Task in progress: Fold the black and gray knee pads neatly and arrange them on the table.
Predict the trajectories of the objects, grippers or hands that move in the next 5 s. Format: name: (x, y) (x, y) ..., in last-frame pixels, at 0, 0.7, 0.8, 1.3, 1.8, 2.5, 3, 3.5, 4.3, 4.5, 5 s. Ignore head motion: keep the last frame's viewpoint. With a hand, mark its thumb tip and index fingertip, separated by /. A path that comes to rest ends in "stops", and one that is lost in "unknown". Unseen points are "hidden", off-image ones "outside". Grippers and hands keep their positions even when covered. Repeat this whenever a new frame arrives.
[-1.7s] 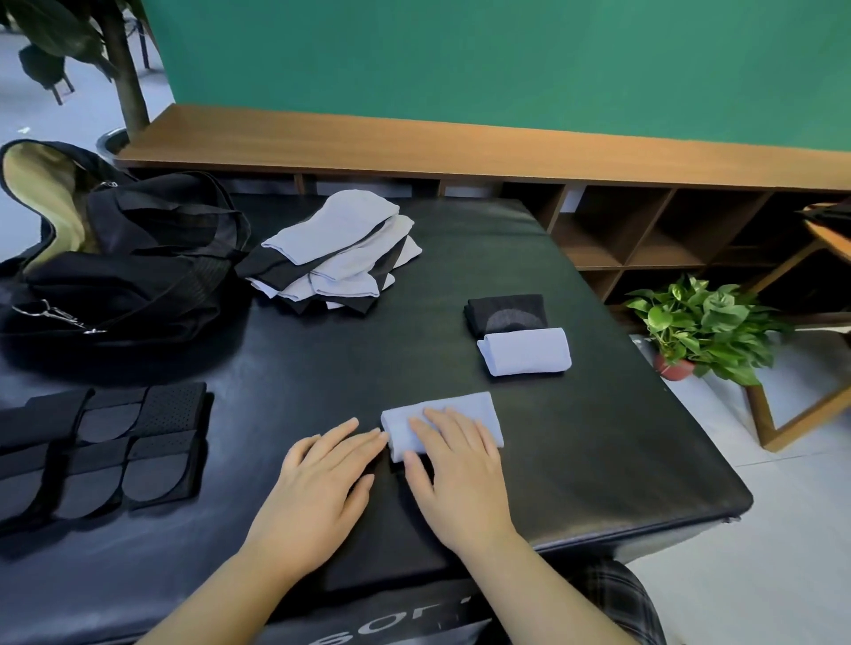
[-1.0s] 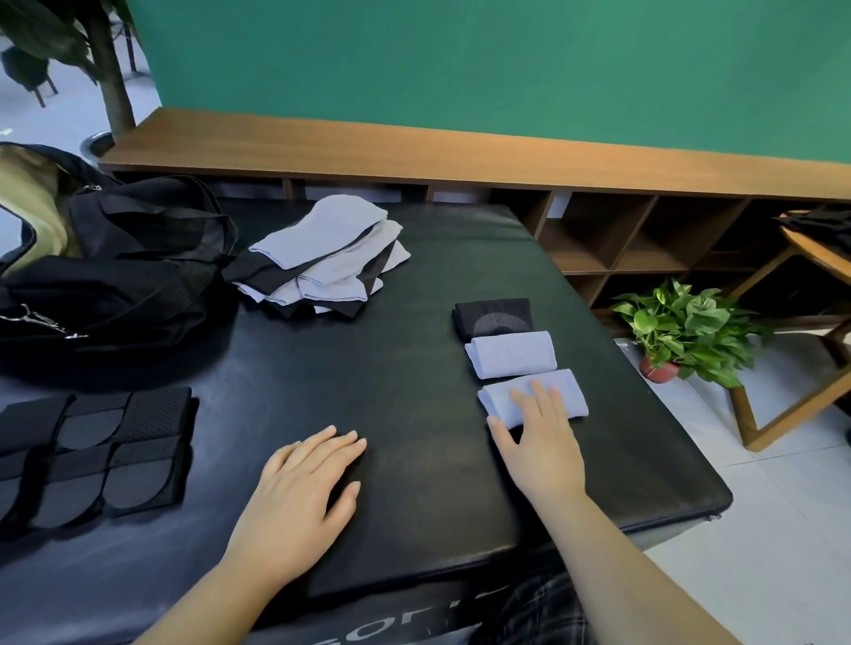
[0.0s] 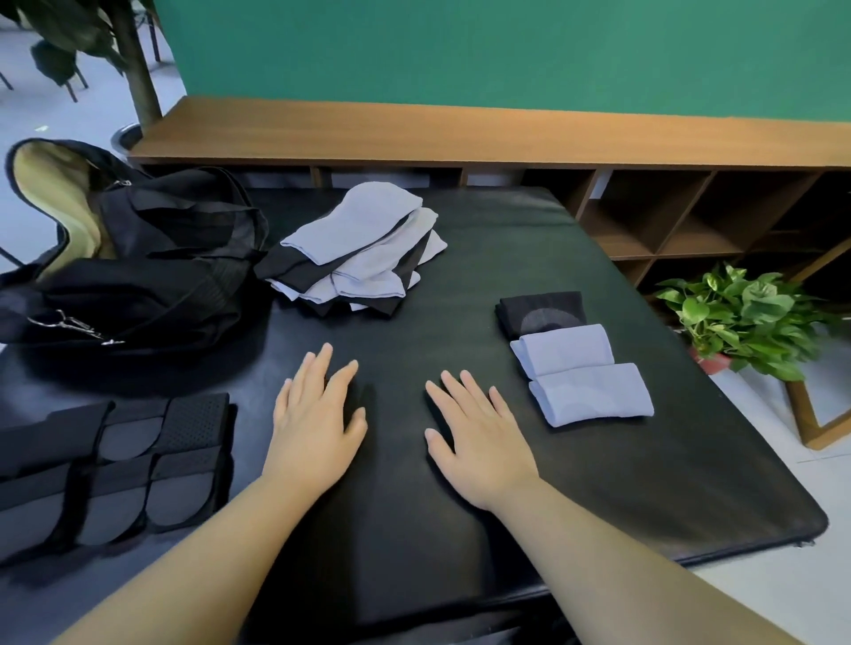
gray knee pad: (354, 221) (354, 221) (354, 218) (347, 236) (366, 365) (383, 472) (376, 477) (377, 481) (379, 461) (378, 448) (380, 440)
left hand: (357, 402)/(350, 352) (334, 297)/(328, 268) (337, 295)/(328, 270) (340, 339)/(335, 303) (376, 505)/(397, 468) (417, 515)/(406, 421) (354, 494)/(337, 410) (389, 586)/(381, 473) (370, 537)/(336, 450) (349, 487)/(312, 431) (334, 493)/(357, 473)
right hand: (435, 426)/(428, 376) (421, 440)/(416, 398) (421, 440)/(416, 396) (421, 433)/(408, 386) (432, 437)/(424, 380) (456, 507)/(428, 486) (423, 519)/(410, 456) (416, 540)/(408, 448) (429, 489)/(415, 490) (432, 465)/(430, 471) (433, 456)/(419, 432)

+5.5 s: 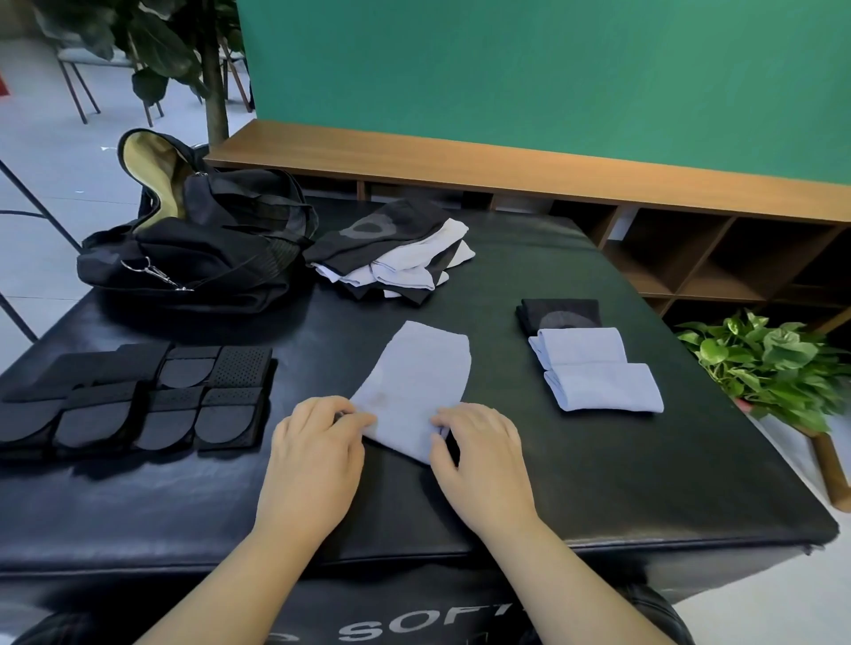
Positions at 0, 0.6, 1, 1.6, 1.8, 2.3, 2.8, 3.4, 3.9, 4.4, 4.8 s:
gray knee pad: (414, 388) (417, 402) (415, 390) (406, 390) (405, 394) (396, 397) (404, 394) (402, 399) (403, 400) (404, 399) (411, 400)
left hand: (355, 438)/(366, 425) (392, 463)/(392, 450) (353, 438)/(366, 424) (400, 467)/(399, 430) (409, 478)/(398, 409) (388, 451)/(387, 447) (401, 463)/(370, 390) (360, 418)/(343, 399) (358, 422)/(361, 416) (357, 448)/(376, 417) (359, 443)/(371, 426)
right hand: (440, 434)/(429, 427) (455, 423)/(449, 395) (454, 434)/(441, 430) (455, 421)/(458, 386) (459, 426)/(450, 406) (472, 456)/(433, 421) (445, 430)/(439, 431) (445, 418)/(453, 441) (446, 422)/(451, 425) (444, 442)/(434, 406) (455, 426)/(447, 435)

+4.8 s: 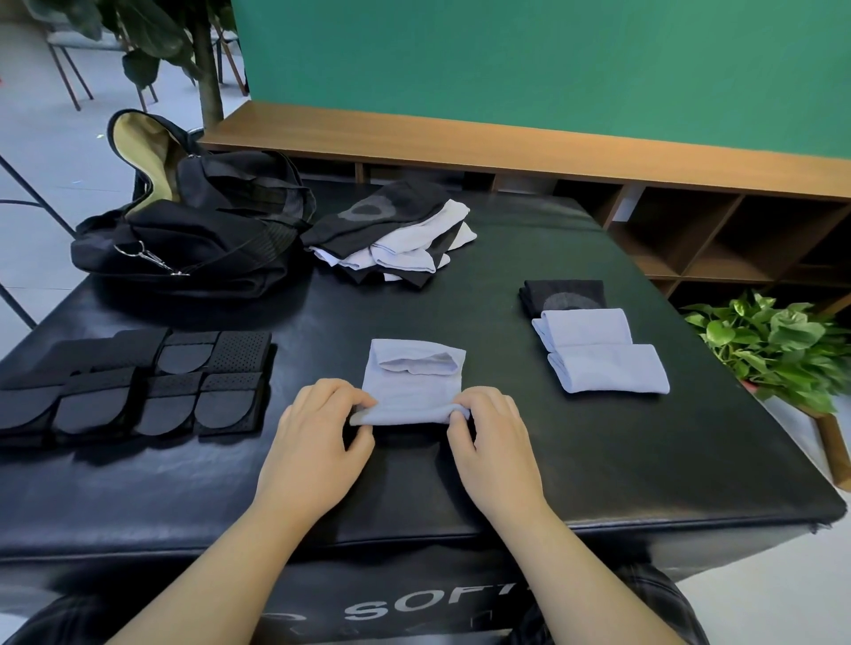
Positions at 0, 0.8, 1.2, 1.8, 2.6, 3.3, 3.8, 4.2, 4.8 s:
gray knee pad: (412, 383) (415, 402) (418, 401) (417, 391) (419, 390) (489, 427) (577, 433) (626, 420) (630, 416)
left hand: (360, 427)/(372, 410) (374, 434)/(382, 380) (381, 420)/(376, 376) (376, 386)/(365, 377) (370, 376)/(378, 386) (419, 436)/(438, 414) (414, 436)/(425, 405) (414, 436)/(424, 406) (380, 415)/(379, 391)
right hand: (457, 409)/(450, 418) (461, 426)/(444, 388) (449, 444)/(447, 415) (464, 390)/(469, 420) (466, 381)/(476, 399) (434, 437)/(441, 419) (538, 459)/(534, 439) (592, 435)/(596, 404) (500, 412)/(502, 362)

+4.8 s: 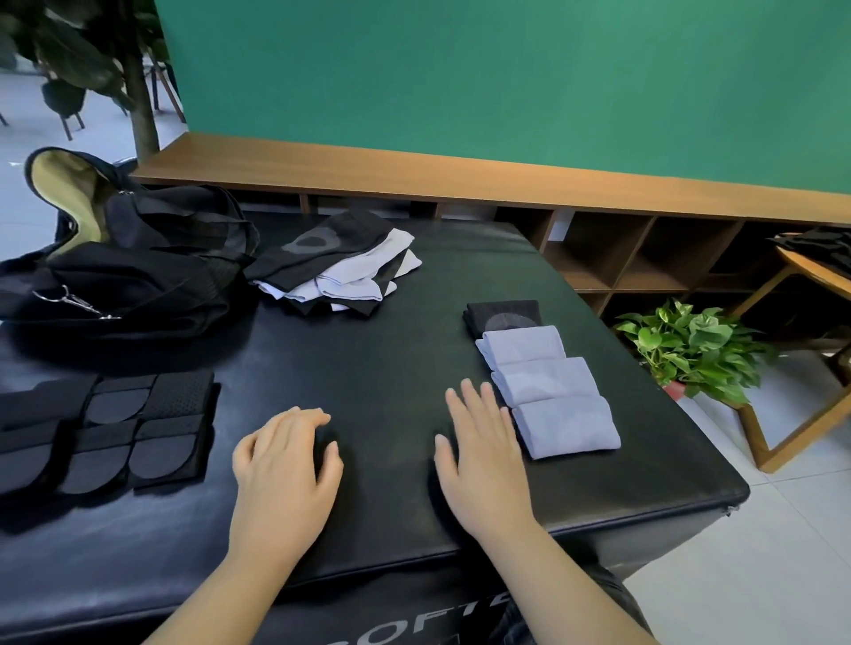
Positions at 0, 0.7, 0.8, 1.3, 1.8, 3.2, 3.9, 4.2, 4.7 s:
black knee pad with gray ring: (318, 242) (318, 242) (318, 242) (318, 242) (319, 243) (327, 264) (337, 347) (332, 375) (336, 389)
left hand: (330, 448)/(328, 423) (317, 364)/(311, 320) (318, 352)/(315, 306) (344, 315)/(339, 260) (305, 285)/(317, 272) (273, 317)/(277, 305) (358, 413)/(366, 397) (366, 460)/(373, 429) (321, 484)/(331, 469)
right hand: (446, 434)/(447, 385) (398, 394)/(403, 358) (397, 389)/(401, 355) (396, 372)/(397, 346) (398, 374)/(396, 347) (399, 376)/(398, 349) (391, 396)/(384, 354) (388, 426)/(379, 427) (414, 443)/(398, 420)

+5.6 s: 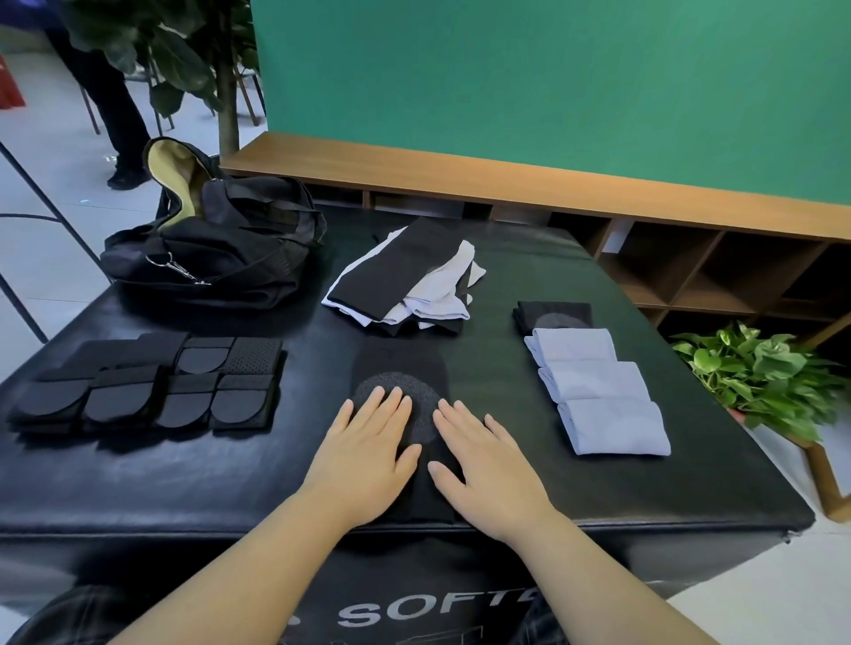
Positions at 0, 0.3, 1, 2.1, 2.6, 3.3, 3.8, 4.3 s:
black knee pad with gray ring: (402, 414) (397, 417) (396, 419) (397, 404) (399, 402) (412, 404) (407, 405) (434, 401)
left hand: (412, 445)/(407, 383) (381, 423)/(364, 370) (399, 515)/(384, 447) (345, 438)/(337, 420) (377, 459)/(387, 443) (422, 480)/(388, 398) (398, 467)/(408, 457) (341, 410)/(375, 390)
right hand: (437, 460)/(433, 402) (429, 458)/(434, 401) (431, 523)/(425, 466) (448, 432)/(452, 448) (446, 425)/(450, 419) (441, 444)/(427, 448) (455, 422)/(439, 389) (455, 445)/(434, 455)

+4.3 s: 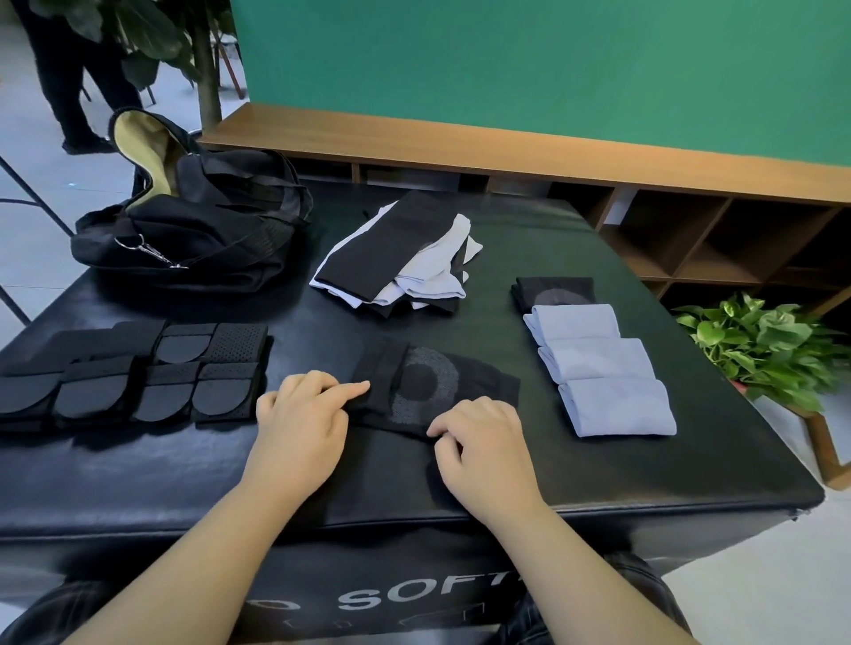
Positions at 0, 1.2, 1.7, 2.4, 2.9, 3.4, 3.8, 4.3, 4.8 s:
black knee pad with gray ring: (428, 386) (406, 402) (400, 403) (397, 403) (395, 386) (395, 384) (395, 385) (395, 384) (397, 414)
left hand: (331, 397)/(366, 375) (373, 424)/(363, 389) (399, 489)/(400, 439) (393, 497)/(383, 455) (355, 425)/(351, 390) (343, 398)/(339, 408) (346, 413)/(360, 399) (359, 428)/(363, 414) (363, 425)/(344, 436)
right hand: (451, 432)/(429, 441) (461, 434)/(439, 425) (469, 453)/(434, 439) (447, 457)/(430, 443) (447, 408)/(451, 421) (442, 392)/(453, 407) (442, 410)/(429, 396) (434, 428)/(424, 386) (441, 432)/(434, 434)

